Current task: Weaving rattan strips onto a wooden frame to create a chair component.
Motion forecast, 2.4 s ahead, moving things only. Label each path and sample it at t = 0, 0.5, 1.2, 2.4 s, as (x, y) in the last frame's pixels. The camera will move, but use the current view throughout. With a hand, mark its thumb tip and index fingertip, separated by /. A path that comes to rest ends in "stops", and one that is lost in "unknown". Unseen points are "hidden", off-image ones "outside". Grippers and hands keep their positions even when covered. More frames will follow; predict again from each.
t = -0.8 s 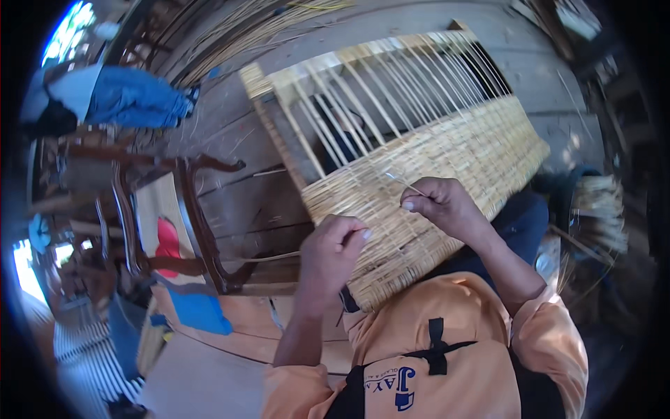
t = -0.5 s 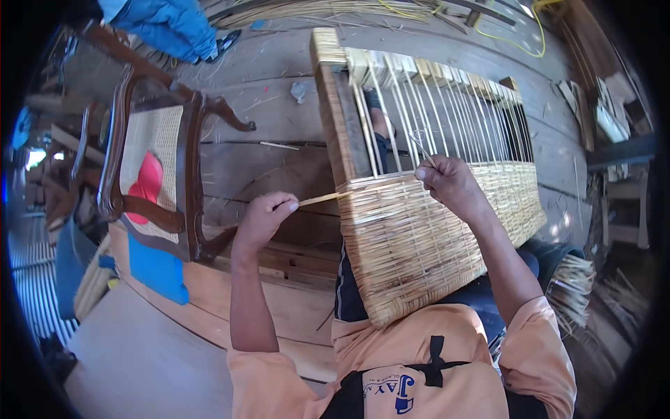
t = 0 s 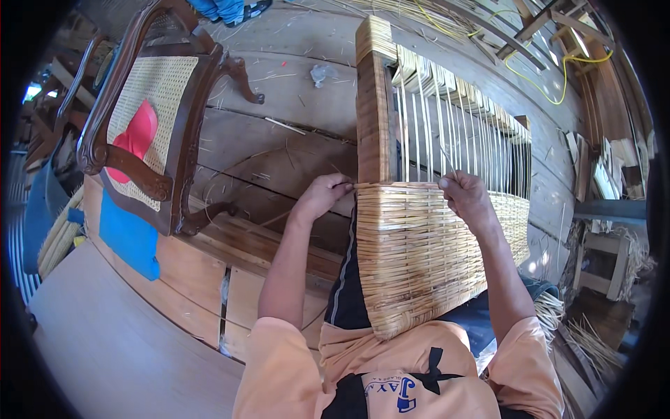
flat rattan strip: (379, 185) (431, 235) (497, 306) (474, 291)
small dark hand tool: hidden hidden (460, 371) (502, 325)
left hand: (347, 187)/(347, 186) (390, 242)/(398, 228) (481, 302)/(488, 299) (457, 302)/(450, 299)
right hand: (441, 181)/(440, 189) (484, 236)/(481, 245) (475, 365)/(474, 363) (514, 304)/(506, 296)

